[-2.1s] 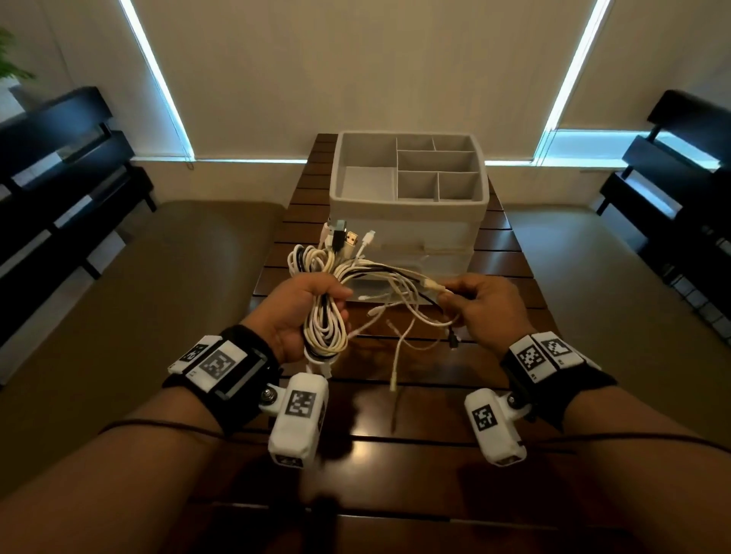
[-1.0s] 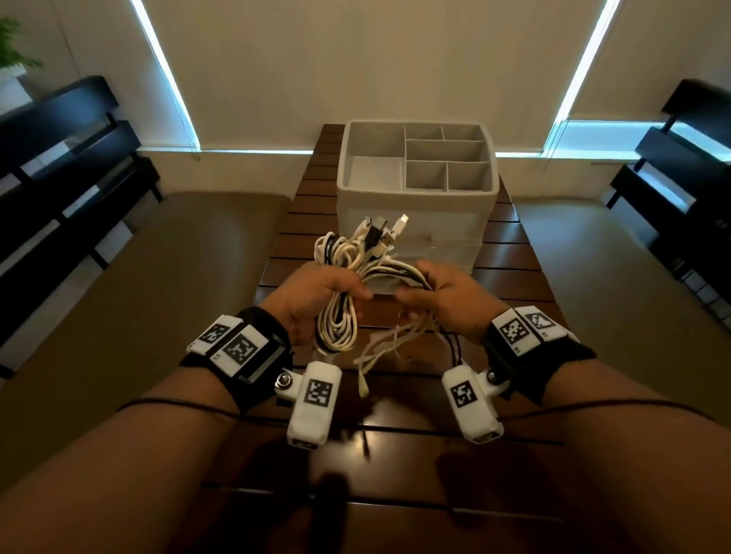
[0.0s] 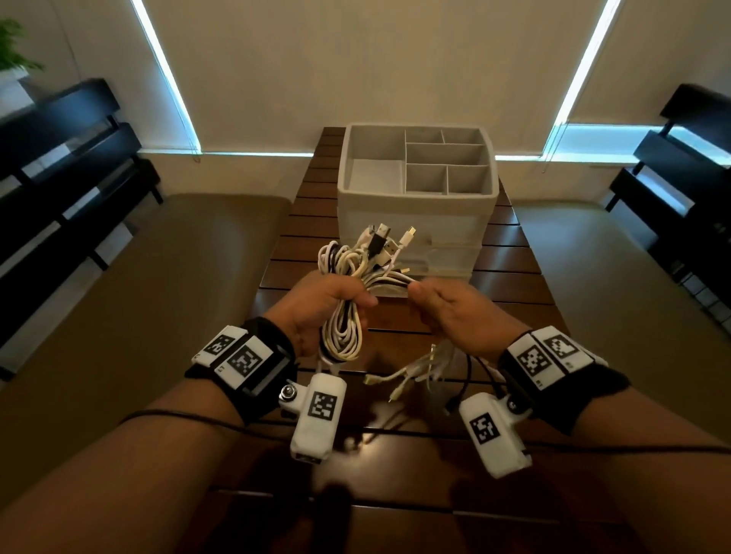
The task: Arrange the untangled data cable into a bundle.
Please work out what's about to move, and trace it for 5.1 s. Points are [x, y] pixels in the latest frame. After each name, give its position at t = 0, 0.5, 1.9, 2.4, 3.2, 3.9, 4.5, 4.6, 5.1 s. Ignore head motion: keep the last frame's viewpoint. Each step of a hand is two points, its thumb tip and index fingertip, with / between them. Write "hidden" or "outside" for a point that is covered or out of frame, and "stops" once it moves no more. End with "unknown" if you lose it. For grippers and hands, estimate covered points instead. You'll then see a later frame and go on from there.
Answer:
bundle of white and black data cables: [348, 291] [375, 303] [390, 297] [387, 282] [387, 275] [377, 277] [378, 274] [378, 272] [358, 270]
left hand: [372, 305]/[374, 299] [398, 313]/[400, 315] [419, 317]/[429, 293] [410, 287]/[415, 286] [413, 282]/[412, 265] [428, 263]/[392, 275] [401, 286]/[400, 280] [403, 283]/[404, 275] [413, 274]/[403, 274]
right hand: [408, 281]/[414, 313] [410, 289]/[407, 323] [411, 270]/[422, 272] [360, 351]/[376, 291] [382, 353]/[370, 307] [397, 319]/[403, 317] [385, 347]/[383, 317] [389, 343]/[386, 322] [378, 341]/[377, 310]

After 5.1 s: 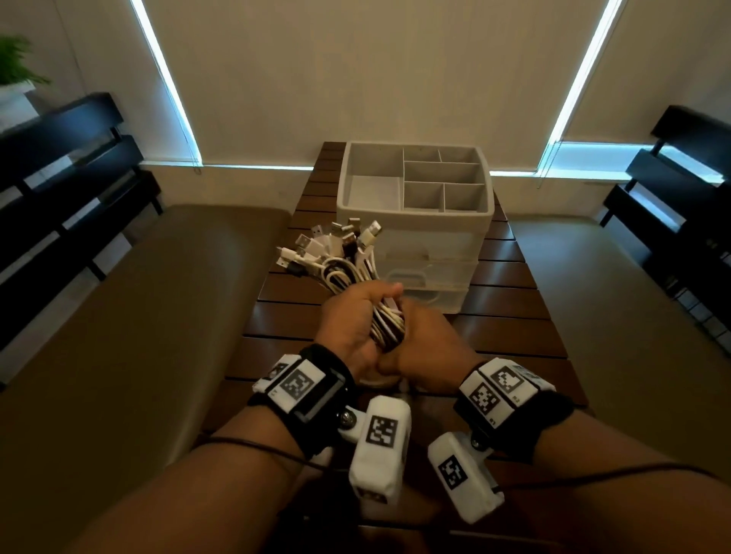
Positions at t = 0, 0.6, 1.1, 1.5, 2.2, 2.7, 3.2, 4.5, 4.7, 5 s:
bundle of white and black data cables: [356, 286] [350, 280] [352, 277] [358, 277] [352, 278] [372, 308] [388, 326] [377, 310] [381, 315] [384, 327]
left hand: [410, 290]/[401, 289] [382, 282]/[372, 288] [388, 286]/[381, 287] [392, 285]/[382, 287] [384, 280]/[374, 282] [405, 337]/[410, 324] [415, 372]/[422, 339] [397, 345]/[408, 316] [398, 355]/[417, 322] [408, 360]/[421, 335]
right hand: [375, 357]/[375, 326] [384, 372]/[380, 350] [396, 315]/[388, 326] [379, 307]/[379, 320] [376, 333]/[372, 331] [399, 358]/[403, 346] [425, 387]/[416, 353] [411, 309]/[415, 324] [411, 318]/[401, 312] [408, 327]/[408, 304]

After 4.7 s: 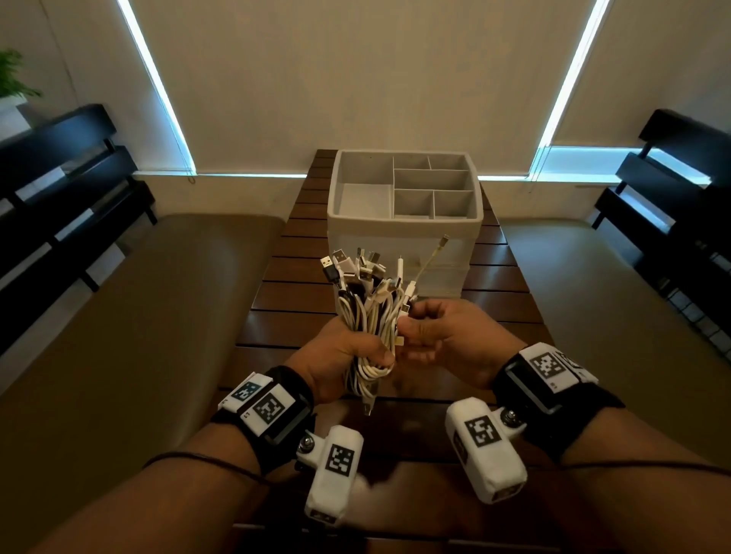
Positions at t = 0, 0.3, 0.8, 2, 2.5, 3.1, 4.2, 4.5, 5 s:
bundle of white and black data cables: [371, 323] [375, 336] [381, 342] [379, 366] [374, 359] [363, 338] [379, 355] [382, 367] [364, 334]
left hand: [388, 364]/[407, 330] [398, 369]/[412, 343] [410, 372]/[417, 353] [416, 370]/[434, 377] [397, 386]/[400, 378] [388, 345]/[398, 335] [408, 378]/[429, 358] [408, 395]/[430, 379] [388, 349]/[399, 338]
right hand: [400, 326]/[391, 320] [399, 335]/[399, 312] [383, 336]/[377, 318] [380, 386]/[373, 367] [413, 286]/[394, 281] [394, 324]/[397, 313] [420, 280]/[391, 288] [396, 336]/[381, 328] [411, 316]/[406, 316]

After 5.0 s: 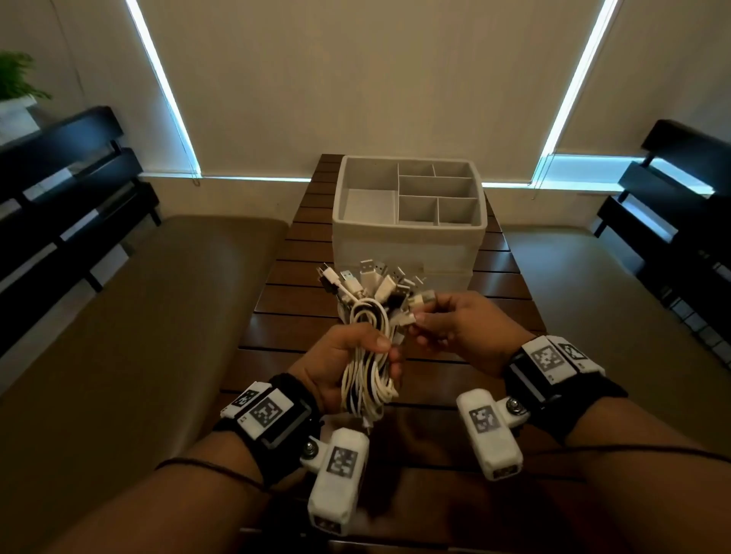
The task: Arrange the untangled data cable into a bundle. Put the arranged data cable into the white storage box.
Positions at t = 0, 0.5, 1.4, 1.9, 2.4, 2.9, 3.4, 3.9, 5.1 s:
bundle of white and black data cables: [369, 339] [371, 337] [370, 319] [344, 309] [340, 329] [370, 378] [368, 366] [364, 363] [316, 394]
white storage box with drawers: [408, 238] [408, 238] [408, 238] [408, 238] [411, 252] [408, 303] [403, 301] [396, 302] [395, 295]
translucent plastic drawer: [407, 256] [407, 256] [407, 256] [407, 256] [407, 256] [407, 256] [407, 256] [407, 256] [384, 389]
left hand: [393, 354]/[403, 343] [396, 347]/[406, 337] [398, 329]/[398, 322] [364, 309]/[361, 310] [362, 322]/[369, 314] [398, 365]/[400, 358] [395, 347]/[399, 349] [391, 345]/[390, 346] [355, 387]/[353, 394]
right hand: [416, 322]/[410, 321] [405, 336]/[399, 325] [379, 352]/[391, 326] [436, 206]/[499, 179] [482, 242]/[479, 236] [493, 296]/[489, 275] [488, 290]/[492, 274] [463, 275]/[477, 260] [454, 261]/[454, 273]

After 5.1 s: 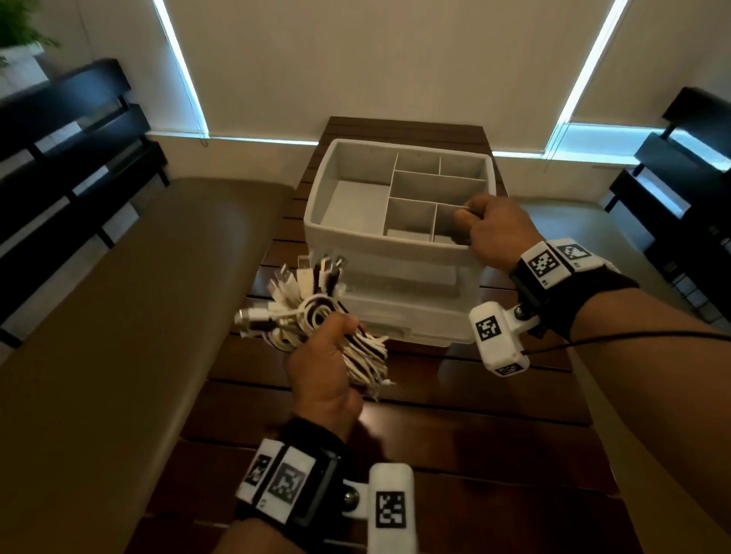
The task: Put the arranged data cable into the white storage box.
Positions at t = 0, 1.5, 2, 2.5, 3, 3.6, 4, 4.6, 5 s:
bundle of white and black data cables: [320, 323] [414, 299] [406, 301] [402, 295] [403, 294] [405, 298] [409, 277] [405, 270] [405, 270]
translucent plastic drawer: [383, 314] [388, 330] [388, 330] [388, 330] [388, 330] [384, 330] [396, 294] [395, 291] [389, 282]
left hand: [357, 320]/[354, 324] [403, 311]/[410, 284] [389, 324]/[408, 275] [399, 322]/[403, 286] [413, 341]/[402, 260] [386, 331]/[409, 286] [386, 305]/[388, 285] [366, 297]/[382, 279] [369, 276]/[367, 263]
right hand: [456, 209]/[455, 221] [422, 269]/[456, 189] [404, 290]/[426, 203] [412, 316]/[423, 196] [411, 312]/[424, 198] [412, 261]/[427, 195] [437, 297]/[428, 195] [440, 272]/[427, 194] [431, 284]/[429, 191]

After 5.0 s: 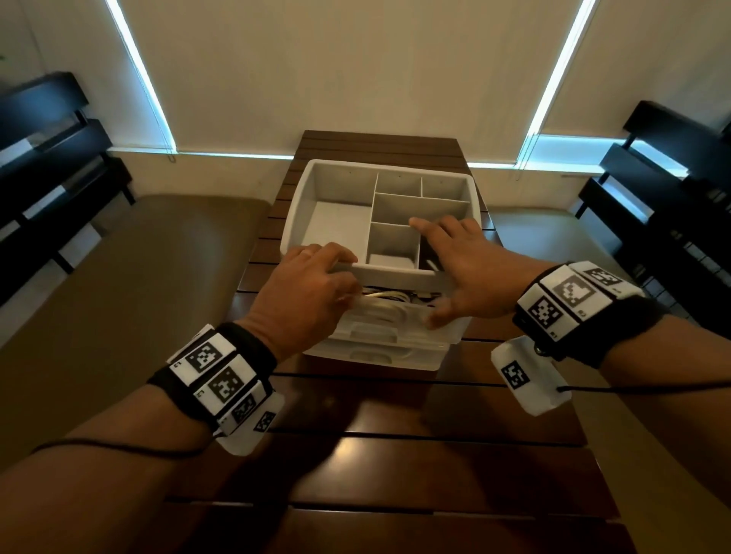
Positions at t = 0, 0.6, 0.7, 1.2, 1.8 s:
bundle of white and black data cables: [388, 299] [378, 300] [379, 301] [384, 289] [389, 232]
white storage box with drawers: [380, 266] [382, 268] [383, 268] [385, 258] [391, 213]
translucent plastic drawer: [377, 318] [378, 307] [379, 302] [381, 291] [389, 231]
left hand: [354, 308]/[352, 294] [307, 316]/[303, 263] [307, 310]/[308, 266] [313, 290]/[302, 254] [332, 239]/[322, 224]
right hand: [420, 315]/[413, 216] [445, 328]/[451, 277] [449, 321]/[448, 281] [448, 301]/[455, 272] [443, 240]/[446, 223]

